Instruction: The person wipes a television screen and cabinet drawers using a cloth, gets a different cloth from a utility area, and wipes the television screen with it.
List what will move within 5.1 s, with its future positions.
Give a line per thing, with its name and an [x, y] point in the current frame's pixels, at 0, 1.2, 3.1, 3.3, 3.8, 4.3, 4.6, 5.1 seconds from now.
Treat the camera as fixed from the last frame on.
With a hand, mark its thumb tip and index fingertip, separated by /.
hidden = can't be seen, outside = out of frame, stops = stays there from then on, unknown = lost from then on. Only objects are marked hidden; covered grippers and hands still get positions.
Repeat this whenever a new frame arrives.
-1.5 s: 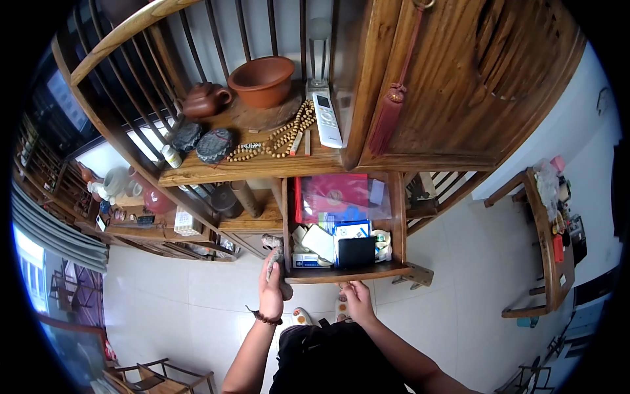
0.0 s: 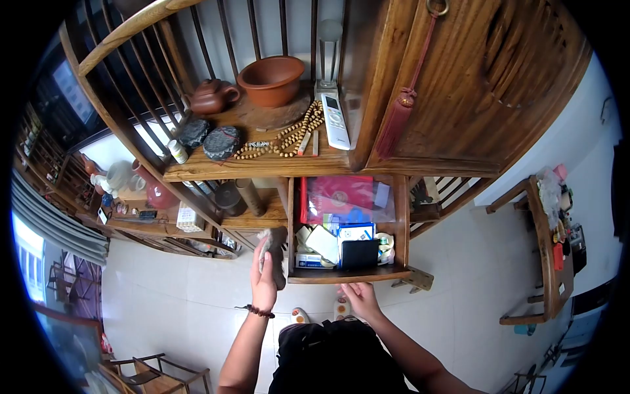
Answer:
gray and pink cloth: [276, 254] [292, 197] [380, 277] [378, 278] [388, 276] [420, 198] [404, 235] [405, 211]
left hand: [268, 252]/[268, 236] [303, 225]/[296, 196] [387, 311]/[384, 306] [334, 290]/[332, 285] [334, 287]/[339, 269] [333, 286]/[337, 268] stops
right hand: [341, 285]/[339, 287] [344, 285]/[342, 287] [371, 292]/[369, 275] [357, 291]/[357, 282] [388, 284]/[386, 278] [430, 215]/[429, 189] [419, 247]/[405, 226] [416, 231]/[407, 205]

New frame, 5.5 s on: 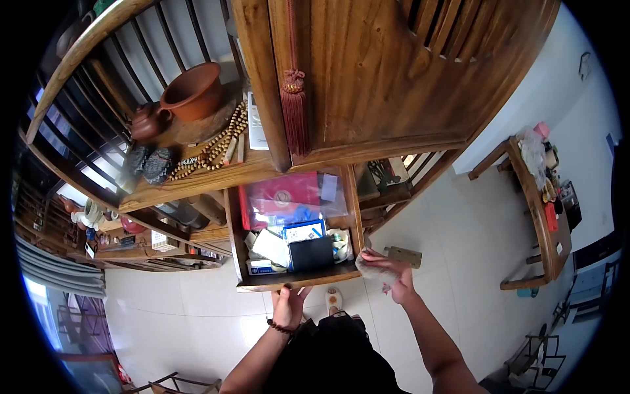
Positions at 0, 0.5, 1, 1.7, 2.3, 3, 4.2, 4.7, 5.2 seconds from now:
gray and pink cloth: [377, 270] [365, 264] [354, 211] [306, 235] [302, 245] [306, 278] [318, 313] [323, 311] [246, 224]
wooden drawer with red booklet and boxes: [297, 228] [294, 222] [291, 201] [287, 190] stops
wooden drawer with yellow-green packets: hidden hidden [288, 222] [288, 222] [282, 215] [289, 230] [303, 247] stops
left hand: [282, 291]/[289, 270] [272, 262]/[288, 256] [256, 205]/[278, 216] [264, 227]/[268, 230] [253, 228]/[244, 222] [254, 235]/[238, 218] [268, 288]/[253, 261] [254, 278]/[249, 261] [227, 267]/[243, 257]
right hand: [381, 279]/[367, 265] [363, 255]/[369, 244] [351, 197]/[357, 190] [296, 221]/[301, 212] [300, 218]/[301, 217] [304, 261]/[304, 259] [316, 298]/[315, 296] [311, 297]/[303, 285] [243, 249]/[234, 240]

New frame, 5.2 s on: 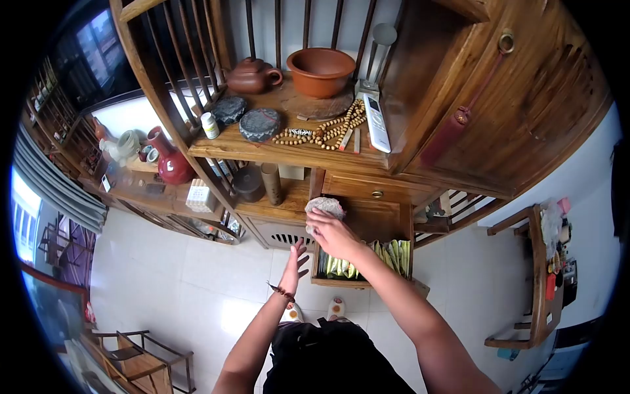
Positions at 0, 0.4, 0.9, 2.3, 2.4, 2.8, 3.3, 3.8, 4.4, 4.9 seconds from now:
gray and pink cloth: [325, 211] [315, 254] [364, 244] [441, 280] [422, 288] [416, 281] [414, 243] [398, 236] [351, 243] [352, 294]
wooden drawer with yellow-green packets: [366, 246] [366, 246] [366, 246] [366, 246] [366, 246] [365, 246] [367, 220] [364, 209] stops
wooden drawer with blue papers and cable: [359, 221] [359, 221] [359, 221] [359, 221] [359, 221] [359, 221] [359, 221] [359, 221] [365, 221] [365, 241]
left hand: [290, 246]/[300, 241] [289, 248]/[301, 243] [352, 249]/[361, 241] [334, 280]/[321, 246] [322, 289]/[311, 263] [314, 284]/[310, 275] [319, 232]/[309, 219] [323, 199]/[305, 191] [317, 274]/[313, 274] [312, 262]/[304, 263]
right hand: [314, 233]/[307, 222] [310, 273]/[301, 263] [370, 254]/[364, 233] [430, 287]/[433, 279] [416, 293]/[422, 282] [405, 289]/[412, 283] [410, 242]/[415, 241] [403, 218]/[407, 224] [353, 227]/[352, 229] [349, 277]/[348, 277]

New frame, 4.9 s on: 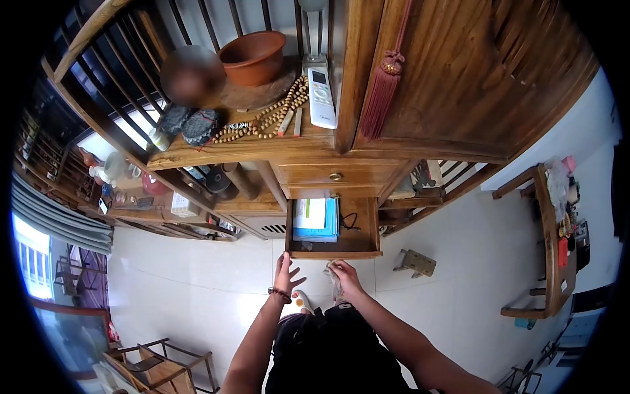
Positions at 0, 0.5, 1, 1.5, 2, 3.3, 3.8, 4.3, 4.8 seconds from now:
gray and pink cloth: [335, 284] [334, 300] [373, 250] [378, 249] [374, 227] [385, 262] [283, 226] [284, 214] [327, 260]
wooden drawer with blue papers and cable: [334, 229] [332, 237] [330, 237] [333, 238] [332, 237] [323, 238] [317, 238] stops
left hand: [288, 255]/[285, 255] [294, 267]/[287, 261] [293, 261]/[278, 249] [299, 263]/[288, 250] [299, 262]/[291, 249] [302, 276]/[285, 251] stops
right hand: [330, 266]/[329, 266] [330, 283]/[328, 281] [376, 249]/[373, 235] [380, 249]/[375, 240] [378, 230]/[373, 222] [382, 267]/[378, 257] [288, 228]/[282, 222] [290, 216]/[283, 210] [329, 259]/[329, 251]

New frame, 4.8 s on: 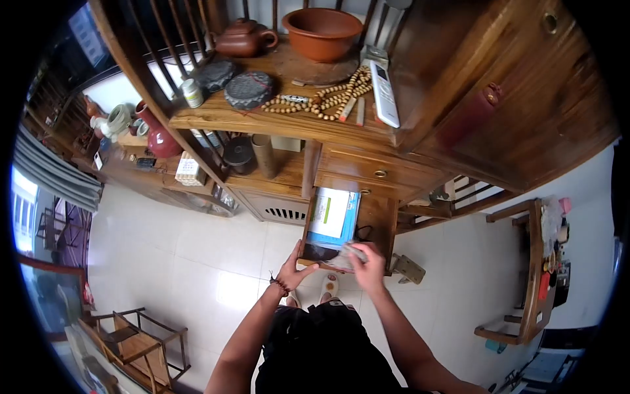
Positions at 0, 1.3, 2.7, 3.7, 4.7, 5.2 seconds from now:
gray and pink cloth: [349, 255] [382, 227] [224, 258] [94, 210] [65, 188] [55, 178]
wooden drawer with blue papers and cable: [348, 230] [354, 203] hidden hidden hidden hidden
left hand: [317, 267]/[298, 241] [326, 202]/[313, 199] [215, 254]/[222, 250] [91, 211]/[96, 211] [66, 185]/[69, 185] [55, 179]/[59, 180]
right hand: [352, 254]/[353, 246] [390, 223]/[387, 216] [217, 253]/[219, 250] [98, 203]/[99, 202] [62, 186]/[62, 186] [54, 176]/[55, 178]

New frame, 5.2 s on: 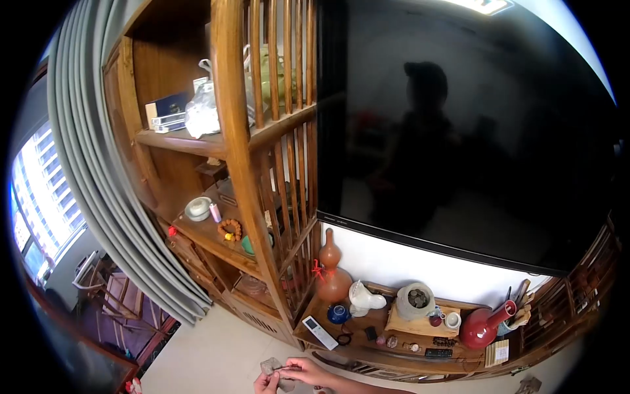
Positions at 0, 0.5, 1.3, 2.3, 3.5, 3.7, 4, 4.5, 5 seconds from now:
gray and pink cloth: [279, 373] [290, 365] [385, 296] [357, 16] [443, 55] [518, 66] [576, 128] [553, 112] [477, 124]
left hand: [279, 374]/[283, 373] [273, 360]/[273, 359] [369, 297]/[374, 281] [366, 176]/[364, 168] [420, 192]/[419, 185] [422, 196]/[421, 188] [413, 179]/[411, 173] [442, 166]/[439, 158] [433, 175]/[430, 166]
right hand: [283, 372]/[287, 375] [306, 357]/[306, 357] [391, 288]/[395, 274] [355, 37]/[347, 11] [425, 71]/[433, 41] [500, 71]/[516, 51] [564, 108]/[577, 105] [536, 111]/[552, 98] [459, 143]/[466, 116]

